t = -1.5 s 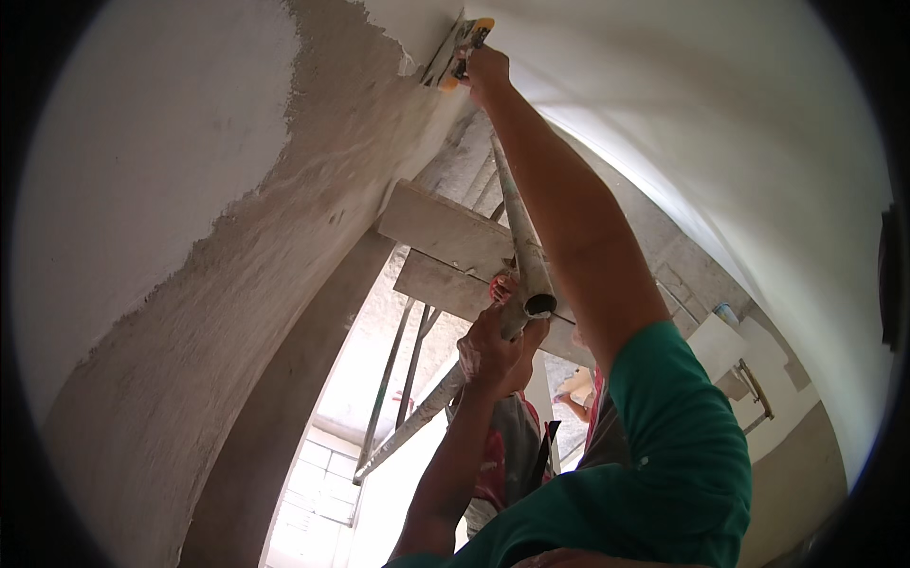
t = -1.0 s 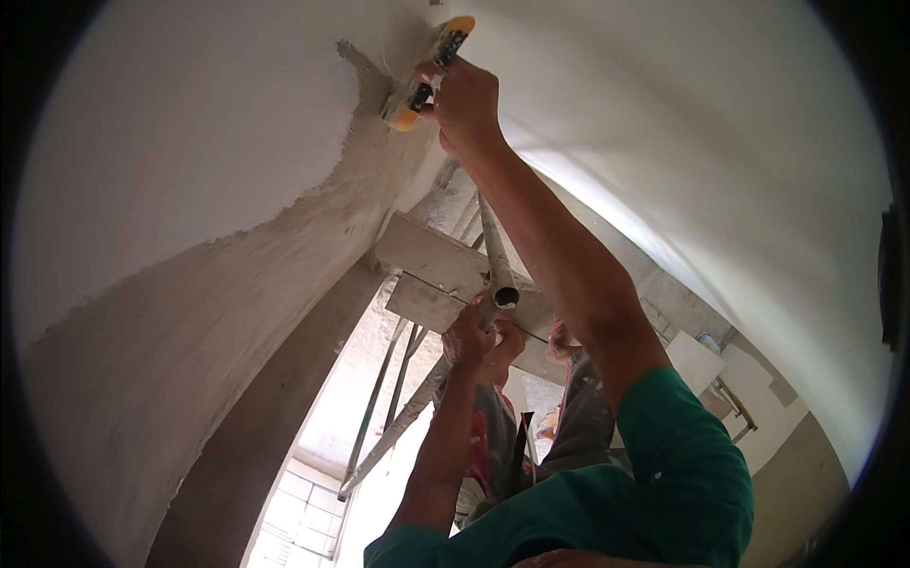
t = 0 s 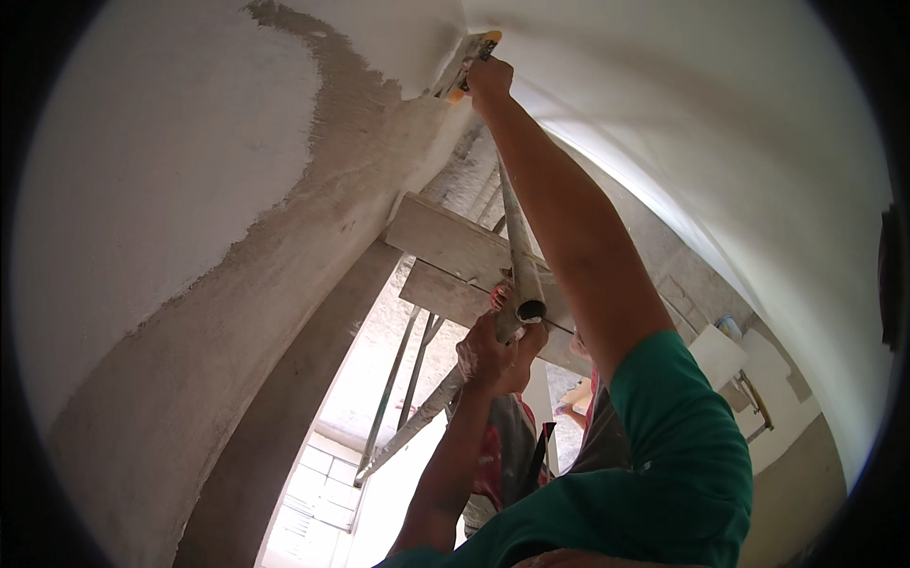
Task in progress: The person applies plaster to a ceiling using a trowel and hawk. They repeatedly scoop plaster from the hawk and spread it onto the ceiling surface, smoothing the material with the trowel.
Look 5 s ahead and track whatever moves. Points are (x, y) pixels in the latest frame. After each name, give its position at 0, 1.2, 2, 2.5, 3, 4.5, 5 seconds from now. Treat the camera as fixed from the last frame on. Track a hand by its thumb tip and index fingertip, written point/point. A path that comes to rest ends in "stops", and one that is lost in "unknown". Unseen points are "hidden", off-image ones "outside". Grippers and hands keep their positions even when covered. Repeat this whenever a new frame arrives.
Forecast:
wide plastering blade with yellow handle: (464, 65) outside (466, 69) (445, 37) outside (338, 1) (511, 109)
right hand: (466, 63)/(464, 64) outside (459, 67)/(465, 66) (438, 40)/(437, 29) outside (327, 10)/outside (519, 113)/(513, 110)

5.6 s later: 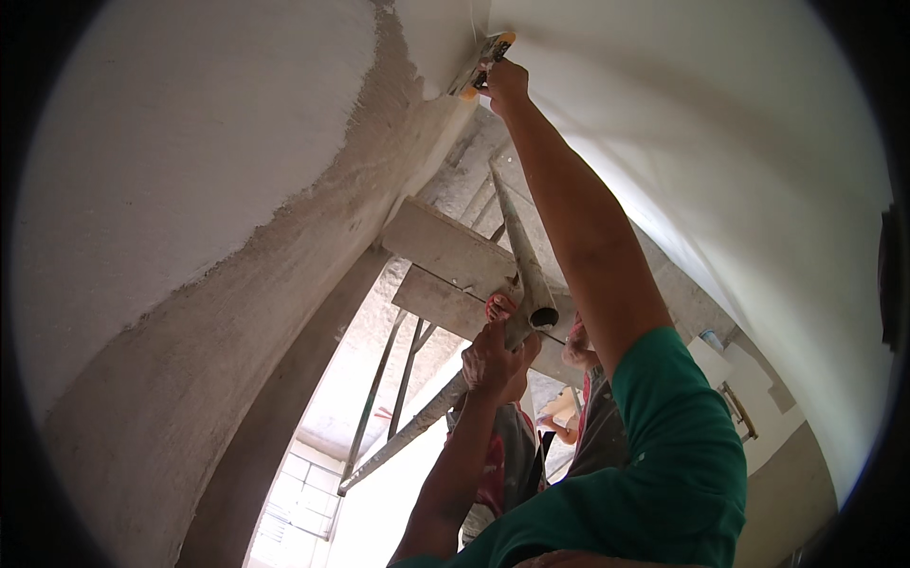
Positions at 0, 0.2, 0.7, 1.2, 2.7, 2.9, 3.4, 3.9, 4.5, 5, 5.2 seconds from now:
wide plastering blade with yellow handle: (481, 64) (493, 50) outside (592, 57) hidden (793, 92) (644, 361) (635, 439) (534, 469) (561, 386) (572, 397)
left hand: (519, 344)/(504, 320) (522, 341)/(507, 319) (517, 336)/(502, 310) (518, 335)/(503, 310) (516, 329)/(500, 315) (515, 329)/(499, 313) (612, 450)/(590, 395) (623, 492)/(609, 464) (517, 508)/(496, 474) (550, 418)/(529, 367) (562, 425)/(549, 367)
right hand: (476, 64)/(476, 58) (480, 59)/(481, 55) outside (635, 76)/(616, 65) unknown

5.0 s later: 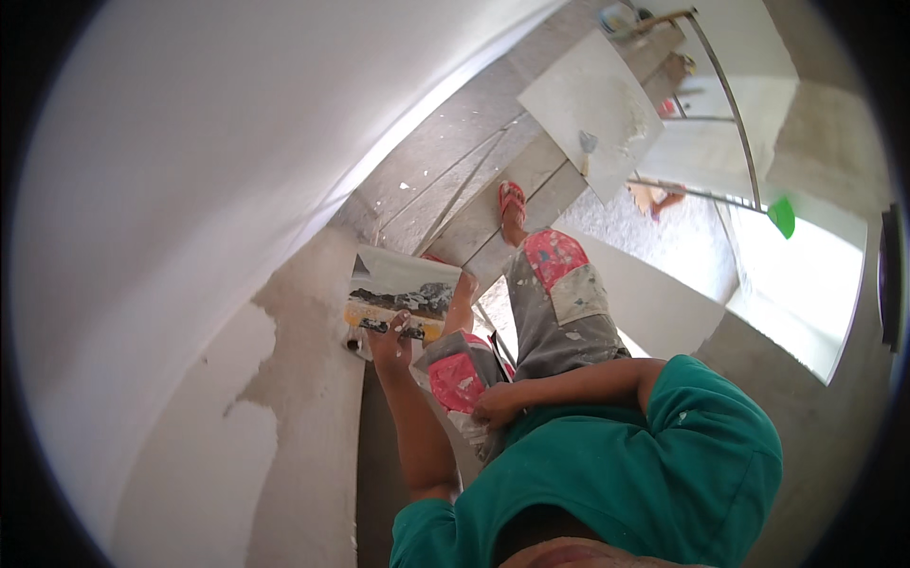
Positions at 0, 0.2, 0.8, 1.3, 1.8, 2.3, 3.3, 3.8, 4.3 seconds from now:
wide plastering blade with yellow handle: (402, 295) (410, 293) (407, 284) (403, 266) (398, 270) (395, 287) (333, 361) (376, 414) (365, 442)
small metal putty knife: (587, 148) (587, 148) (587, 148) (587, 148) (499, 265) (478, 258) (399, 274) (364, 319) (354, 352)
left hand: (402, 319)/(381, 307) (409, 316)/(384, 297) (404, 308)/(384, 276) (397, 288)/(389, 265) (401, 291)/(390, 270) (405, 313)/(388, 293) (352, 372)/(328, 367) (385, 432)/(377, 425) (384, 460)/(371, 451)
right hand: (491, 432)/(488, 422) (480, 433)/(474, 426) (532, 450)/(524, 448) (490, 244)/(507, 239) (501, 296)/(511, 279) (488, 310)/(495, 284) (394, 357)/(370, 342) (366, 383)/(352, 378) (340, 420)/(326, 420)

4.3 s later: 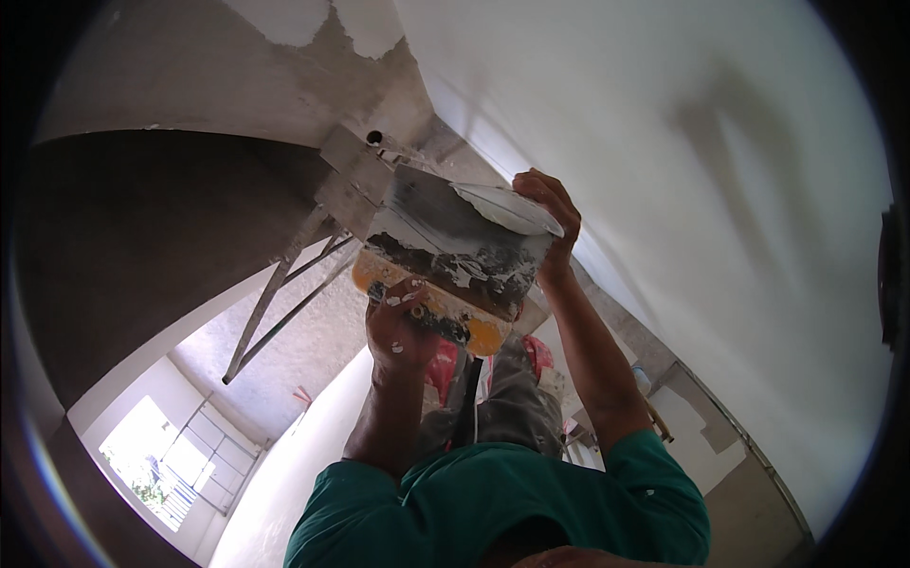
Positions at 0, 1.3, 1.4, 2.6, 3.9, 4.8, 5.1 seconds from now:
wide plastering blade with yellow handle: (455, 256) (328, 158) (329, 154) (407, 37) (403, 21) (407, 16) (411, 51)
small metal putty knife: (515, 210) (580, 355) (576, 356) (515, 366) (511, 356) (495, 345) (518, 365)
left hand: (403, 295)/(407, 262) (301, 181)/(302, 161) (301, 176)/(302, 156) (410, 47)/(408, 44) (396, 27)/(401, 27) (386, 26)/(391, 26) (399, 57)/(404, 58)
right hand: (502, 208)/(514, 186) (567, 368)/(579, 370) (563, 366)/(575, 368) (509, 348)/(518, 338) (500, 337)/(511, 326) (494, 335)/(505, 323) (502, 339)/(517, 335)

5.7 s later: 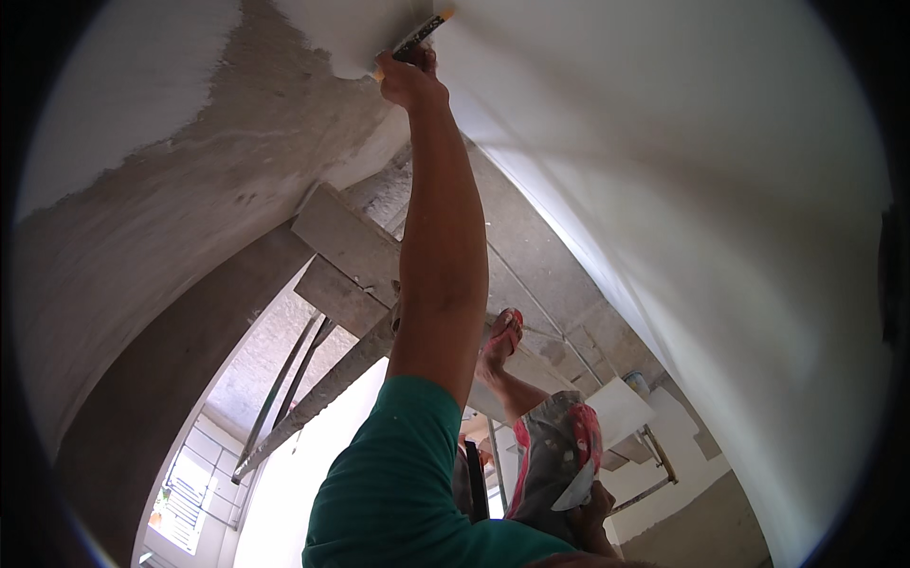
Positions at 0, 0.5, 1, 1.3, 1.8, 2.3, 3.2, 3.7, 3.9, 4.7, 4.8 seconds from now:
wide plastering blade with yellow handle: (415, 40) outside (436, 87) (424, 88) (405, 53) hidden (418, 62) (410, 24) outside (193, 490) (264, 562)
small metal putty knife: (577, 491) (555, 479) (554, 482) (580, 489) (591, 481) (571, 462) (583, 489) (571, 484) (560, 477) (705, 446) (749, 446)
left hand: (384, 50)/(400, 46) outside (392, 117)/(399, 114) (410, 93)/(417, 96) (383, 58)/(393, 59) unknown
right hand: (571, 498)/(584, 497) (560, 499)/(571, 487) (558, 498)/(572, 490) (574, 498)/(587, 495) (581, 488)/(594, 485) (575, 484)/(585, 472) (572, 494)/(587, 495) (566, 496)/(581, 492) (563, 498)/(574, 487) (670, 496)/(694, 476) (704, 509)/(737, 481)

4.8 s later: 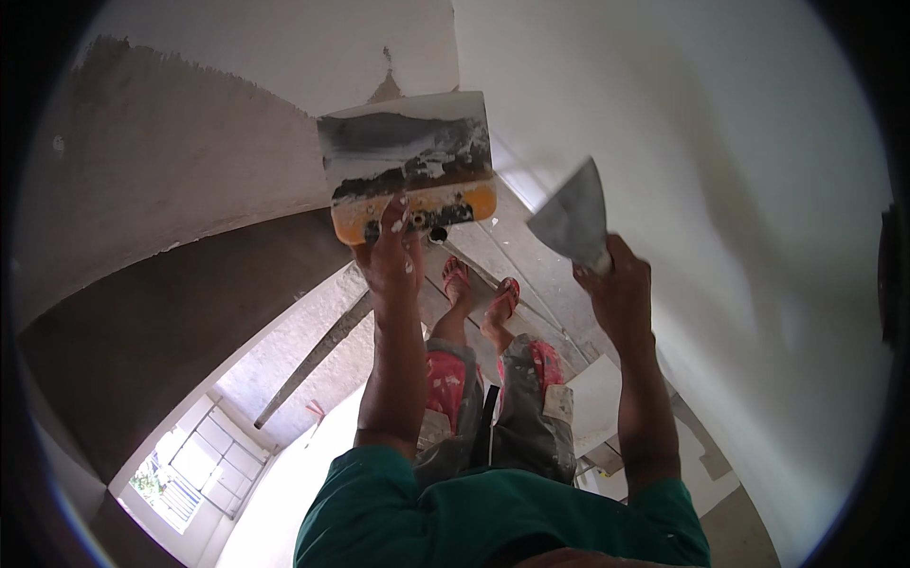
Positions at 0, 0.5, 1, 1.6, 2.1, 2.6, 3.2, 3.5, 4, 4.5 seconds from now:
wide plastering blade with yellow handle: (408, 165) (443, 222) (454, 129) (447, 100) (440, 71) (419, 6) (449, 140) (450, 193) (448, 218) (443, 199)
small metal putty knife: (577, 223) (559, 188) (541, 372) (571, 373) (561, 363) (539, 363) (547, 368) (526, 259) (471, 224) (333, 290)
left hand: (393, 207)/(369, 187) (440, 243)/(438, 229) (445, 130)/(452, 132) (436, 102)/(445, 102) (423, 77)/(435, 72) (395, 15)/(409, 10) (441, 152)/(435, 149) (452, 224)/(453, 213) (482, 299)/(467, 267) (398, 307)/(391, 303)
right hand: (575, 272)/(593, 258) (562, 242)/(580, 221) (549, 388)/(558, 377) (566, 374)/(573, 372) (562, 376)/(569, 367) (548, 384)/(557, 372) (544, 382)/(554, 373) (501, 273)/(507, 253) (454, 247)/(460, 230) (456, 233)/(469, 202)

